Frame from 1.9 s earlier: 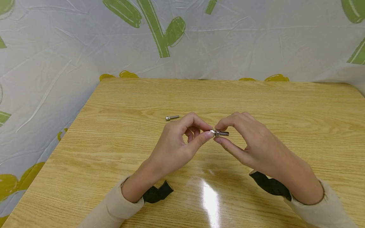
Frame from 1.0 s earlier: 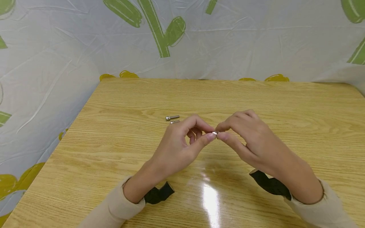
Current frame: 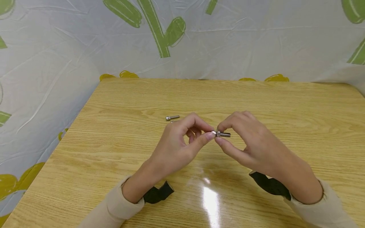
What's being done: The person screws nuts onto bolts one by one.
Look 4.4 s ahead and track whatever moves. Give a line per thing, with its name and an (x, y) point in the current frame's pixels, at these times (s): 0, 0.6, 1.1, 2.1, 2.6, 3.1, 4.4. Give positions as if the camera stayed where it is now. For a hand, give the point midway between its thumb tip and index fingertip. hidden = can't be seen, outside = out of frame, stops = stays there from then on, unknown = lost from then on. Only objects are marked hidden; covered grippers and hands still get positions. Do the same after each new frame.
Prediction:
silver socket-head bolt: (221, 134) (222, 135) (222, 134) (221, 134) (220, 134) (220, 134) (185, 114)
silver hex nut: (218, 134) (218, 135) (218, 134) (217, 134) (216, 134) (216, 134) (184, 114)
right hand: (224, 138) (222, 138) (223, 137) (223, 137) (223, 138) (222, 138) (225, 126)

